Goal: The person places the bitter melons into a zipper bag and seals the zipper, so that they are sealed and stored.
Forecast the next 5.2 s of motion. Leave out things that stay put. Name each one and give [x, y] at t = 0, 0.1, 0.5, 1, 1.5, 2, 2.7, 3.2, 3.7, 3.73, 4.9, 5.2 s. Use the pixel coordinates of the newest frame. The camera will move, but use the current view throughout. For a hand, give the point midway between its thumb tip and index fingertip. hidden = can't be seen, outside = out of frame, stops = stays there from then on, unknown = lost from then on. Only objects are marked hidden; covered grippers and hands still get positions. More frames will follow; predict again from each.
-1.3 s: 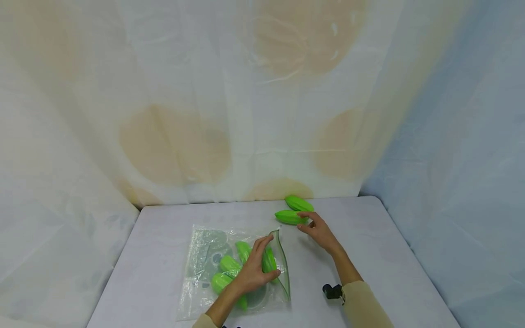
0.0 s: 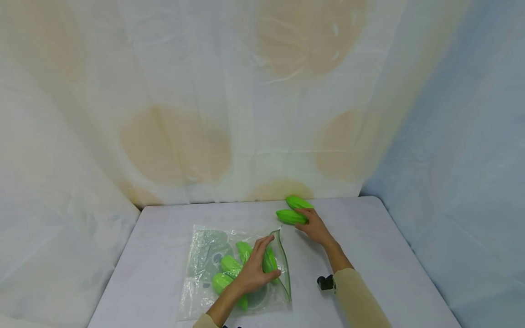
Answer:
green bitter melon: [292, 217] [292, 217] [292, 218] [290, 221] [291, 220] [291, 220] [293, 220] [293, 220] [294, 220] [294, 220] [301, 223] [301, 224]
right hand: [296, 217] [296, 217] [295, 218] [295, 220] [296, 220] [295, 220] [296, 221] [297, 221] [298, 220] [298, 220] [304, 223] [305, 224]

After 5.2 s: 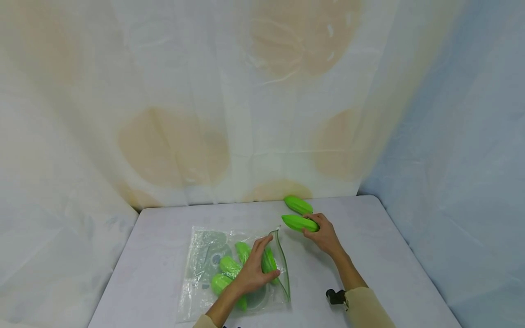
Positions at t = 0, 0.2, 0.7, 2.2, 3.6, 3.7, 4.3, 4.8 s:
green bitter melon: [300, 223] [301, 223] [302, 227] [292, 246] [287, 249] stops
right hand: [304, 223] [305, 223] [305, 226] [295, 245] stops

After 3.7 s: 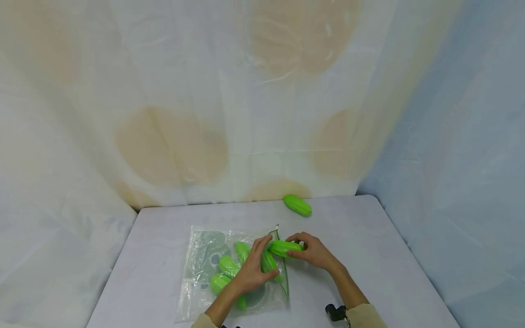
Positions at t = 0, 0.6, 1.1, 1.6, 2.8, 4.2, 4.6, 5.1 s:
green bitter melon: [285, 249] [286, 249] [286, 249] [285, 250] [279, 259] [273, 267] stops
green bitter melon: [271, 264] [271, 264] [271, 264] [271, 264] [261, 262] [251, 260] stops
green bitter melon: [244, 254] [244, 254] [244, 254] [244, 254] [237, 259] [233, 260] stops
green bitter melon: [231, 268] [231, 268] [231, 268] [231, 268] [227, 273] [219, 277] stops
green bitter melon: [226, 290] [226, 290] [226, 290] [226, 290] [220, 296] [218, 298] stops
right hand: [287, 247] [288, 247] [290, 246] [290, 249] [282, 255] [278, 261] stops

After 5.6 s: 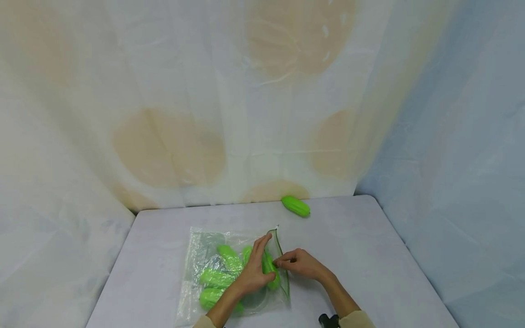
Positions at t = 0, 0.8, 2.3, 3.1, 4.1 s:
right hand: [277, 263] [275, 259] [277, 255] [293, 223] unknown

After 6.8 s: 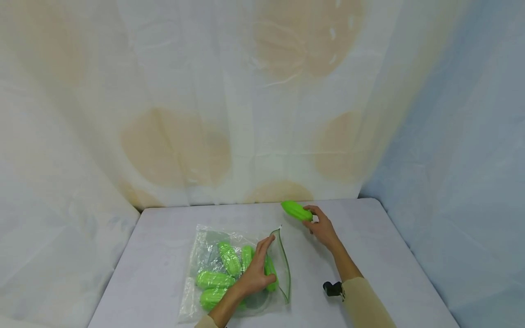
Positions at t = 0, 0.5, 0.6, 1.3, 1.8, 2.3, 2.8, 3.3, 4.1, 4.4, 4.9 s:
green bitter melon: [297, 210] [298, 215] [298, 217] [300, 236] [293, 249] [287, 256] [284, 260] [281, 261] [279, 262] stops
right hand: [304, 215] [306, 219] [306, 220] [311, 238] [304, 250] [295, 257] [292, 260] [289, 260] [286, 260] stops

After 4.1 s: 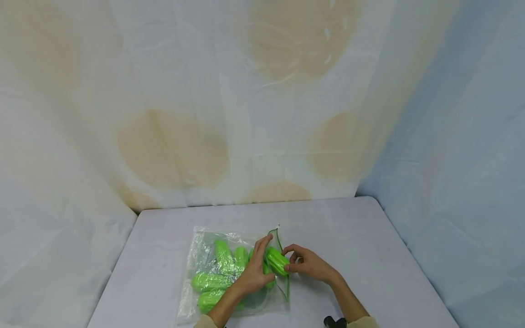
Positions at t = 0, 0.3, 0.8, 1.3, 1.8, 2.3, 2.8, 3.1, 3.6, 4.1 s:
green bitter melon: [277, 261] [277, 263] [275, 265] [273, 264] [271, 264] [270, 263] stops

